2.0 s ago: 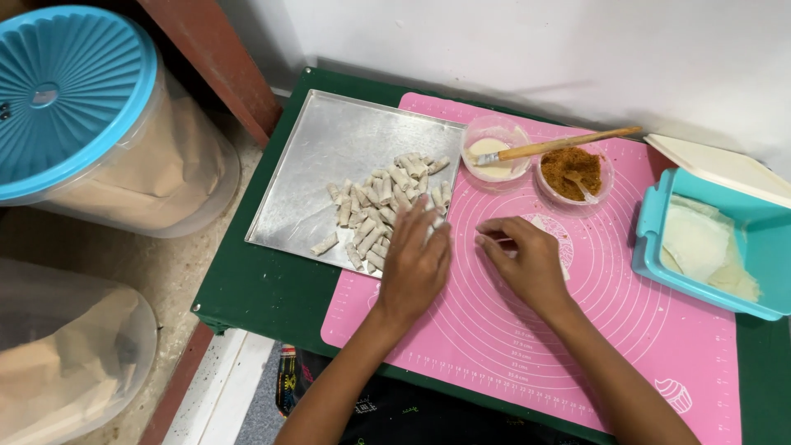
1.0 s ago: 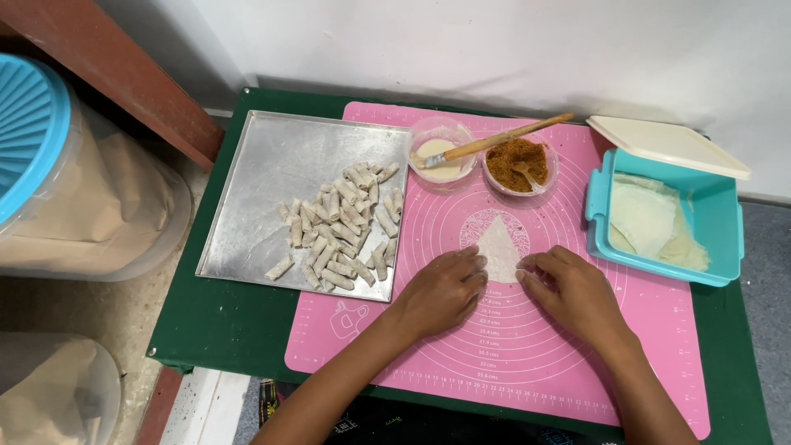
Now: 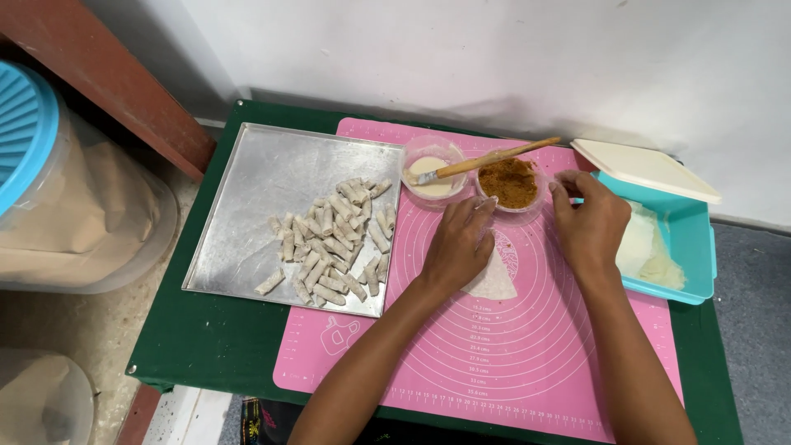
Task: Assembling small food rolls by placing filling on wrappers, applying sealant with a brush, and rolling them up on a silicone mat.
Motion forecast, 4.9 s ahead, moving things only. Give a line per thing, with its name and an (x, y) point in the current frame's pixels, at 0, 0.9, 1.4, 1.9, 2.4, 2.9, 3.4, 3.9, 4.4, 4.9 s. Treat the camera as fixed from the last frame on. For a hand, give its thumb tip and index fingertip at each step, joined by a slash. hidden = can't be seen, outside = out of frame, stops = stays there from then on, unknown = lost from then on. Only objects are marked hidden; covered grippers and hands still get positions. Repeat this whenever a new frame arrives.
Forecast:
small clear plastic spoon: (541, 179) (525, 193) (528, 193) (517, 273) (508, 279) (508, 278) (507, 278) (538, 251) (522, 196) (521, 197)
left hand: (488, 232)/(495, 203) (483, 238)/(494, 208) (479, 232)/(486, 204) (486, 292)/(478, 264) (484, 290)/(477, 271) (483, 291)/(476, 275) (484, 289)/(475, 275) (463, 264)/(471, 241) (486, 249)/(491, 211) (466, 237)/(464, 203)
right hand: (557, 187)/(561, 177) (547, 205)/(548, 197) (559, 203)/(560, 190) (547, 278)/(546, 271) (536, 287)/(540, 281) (536, 287)/(538, 286) (537, 291)/(540, 281) (569, 266)/(571, 255) (542, 212)/(542, 201) (533, 192)/(541, 181)

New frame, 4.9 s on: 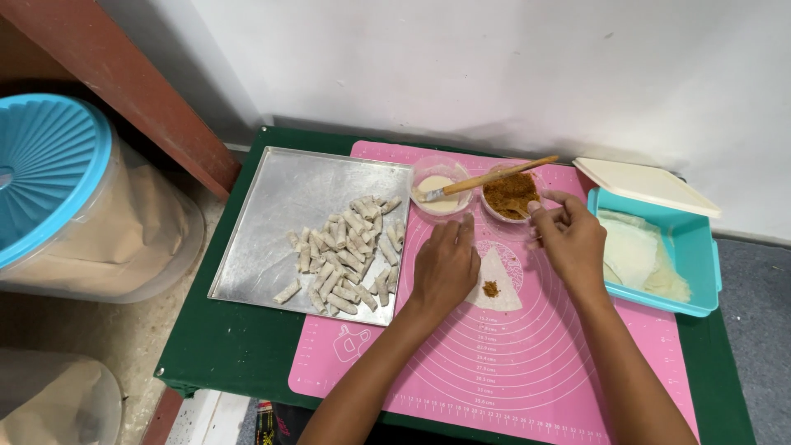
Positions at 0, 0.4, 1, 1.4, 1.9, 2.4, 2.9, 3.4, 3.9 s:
wooden-handled brush: (487, 178) (483, 179) (491, 201) (555, 214) (590, 253) (583, 253) (596, 245) (510, 182) (485, 176)
left hand: (470, 250)/(468, 218) (429, 230)/(430, 212) (437, 223)/(429, 215) (433, 218)/(428, 209) (477, 265)/(473, 266) (480, 267)/(476, 265) (476, 263)/(475, 255) (445, 244)/(434, 210) (445, 245)/(434, 213)
right hand: (532, 206)/(540, 197) (513, 169)/(518, 173) (520, 202)/(521, 196) (596, 213)/(596, 214) (636, 250)/(630, 252) (621, 251)/(623, 252) (645, 246)/(637, 251) (550, 172)/(542, 180) (518, 171)/(516, 171)

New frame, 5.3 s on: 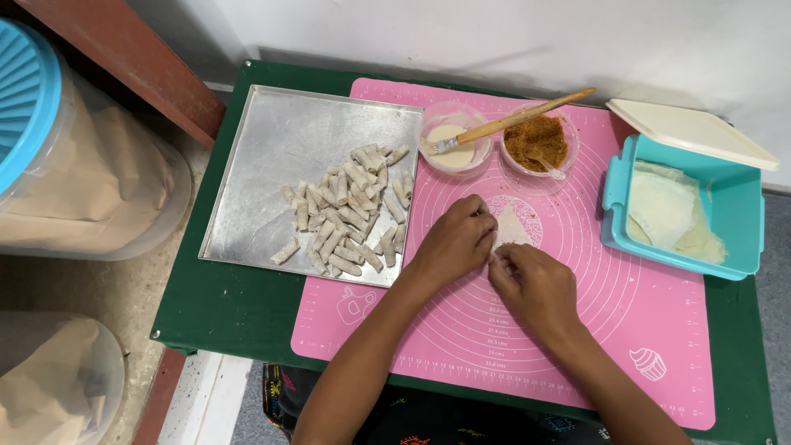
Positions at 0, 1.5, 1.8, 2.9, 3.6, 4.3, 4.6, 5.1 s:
left hand: (492, 236)/(491, 232) (507, 270)/(505, 249) (507, 272)/(504, 249) (508, 263)/(501, 262) (501, 259)/(494, 252) (506, 251)/(501, 252) stops
right hand: (492, 260)/(499, 260) (521, 268)/(532, 258) (517, 270)/(523, 263) (525, 267)/(525, 262) (523, 257)/(533, 257) (526, 256)/(534, 256) (525, 253)/(537, 257) (518, 254)/(520, 246)

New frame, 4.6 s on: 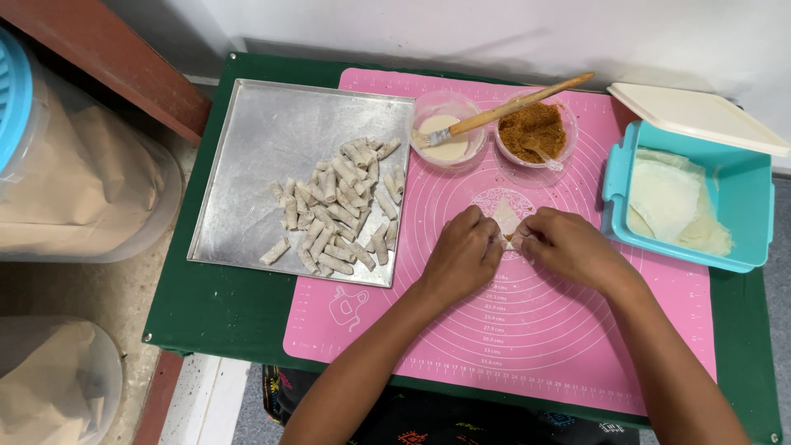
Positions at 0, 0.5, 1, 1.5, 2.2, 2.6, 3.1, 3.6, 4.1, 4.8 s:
thin white pastry wrapper: (507, 227) (505, 223) (506, 219) (505, 218) (505, 217) (506, 215) (506, 212) (505, 206) (503, 208) (482, 206)
left hand: (499, 247)/(496, 239) (497, 244)/(495, 243) (498, 238)/(497, 237) (501, 237)/(499, 230) (497, 225)/(495, 224) (496, 218)/(496, 217) (495, 217)/(496, 211) (494, 212)/(498, 211) (495, 212)/(490, 208) (472, 219)/(471, 206)
right hand: (521, 248)/(533, 252) (513, 250)/(515, 241) (515, 242)/(513, 234) (515, 235)/(514, 225) (511, 227)/(509, 216) (510, 223)/(509, 212) (514, 219)/(514, 210) (510, 214)/(513, 205) (511, 216)/(509, 205) (482, 222)/(483, 197)

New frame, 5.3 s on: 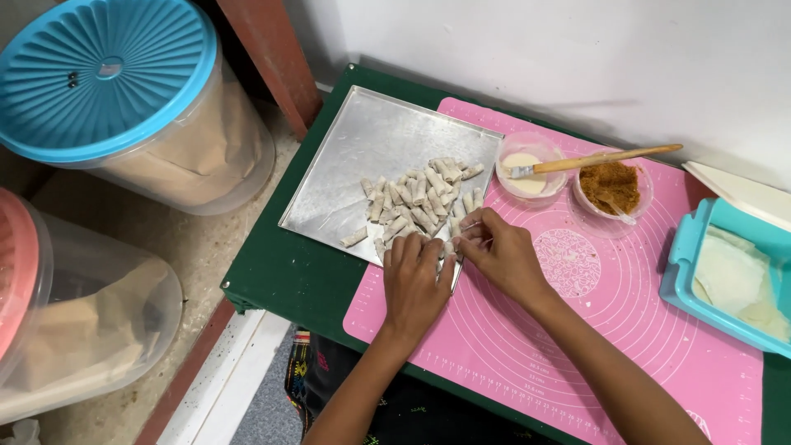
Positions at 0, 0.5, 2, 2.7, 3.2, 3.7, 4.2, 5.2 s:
small clear plastic spoon: (619, 211) (619, 211) (619, 211) (619, 211) (619, 211) (619, 211) (619, 211) (640, 194)
thin white pastry wrapper: hidden hidden (729, 280) (631, 255) (574, 259) (583, 267) stops
left hand: (451, 257)/(442, 246) (447, 251)/(442, 242) (689, 310)/(705, 293) (607, 248)/(613, 244) (548, 264)/(553, 225) (538, 266)/(538, 262) (561, 248)/(569, 224) (574, 232)/(591, 208)
right hand: (454, 246)/(462, 228) (492, 249)/(493, 245) (726, 291)/(722, 288) (654, 255)/(665, 240) (576, 278)/(581, 271) (576, 280)/(582, 271) (623, 230)/(646, 225) (653, 208)/(657, 201)

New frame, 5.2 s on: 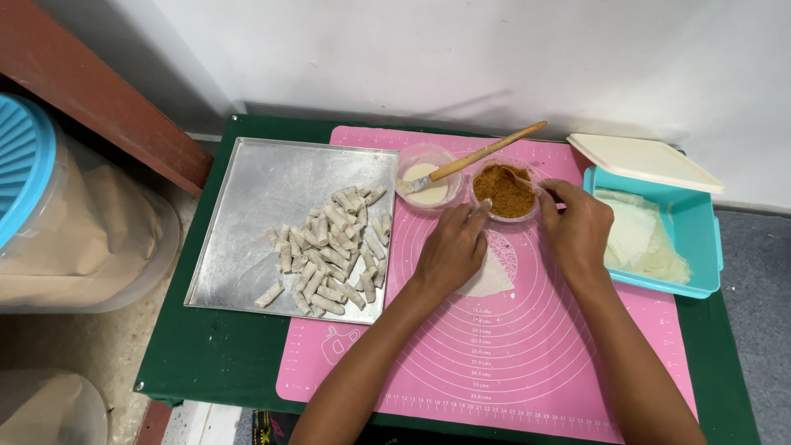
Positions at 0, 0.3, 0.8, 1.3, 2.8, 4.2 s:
small clear plastic spoon: (529, 182) (520, 196) (521, 205) (518, 203) (496, 273) (504, 275)
left hand: (481, 233)/(489, 206) (481, 234)/(481, 201) (481, 236)/(481, 201) (478, 238)/(480, 204) (472, 282)/(465, 268) (470, 287)/(466, 273)
right hand: (543, 193)/(544, 186) (541, 202)/(543, 196) (546, 212)/(545, 204) (548, 210)/(547, 201) (520, 279)/(525, 273) (532, 277)/(535, 276)

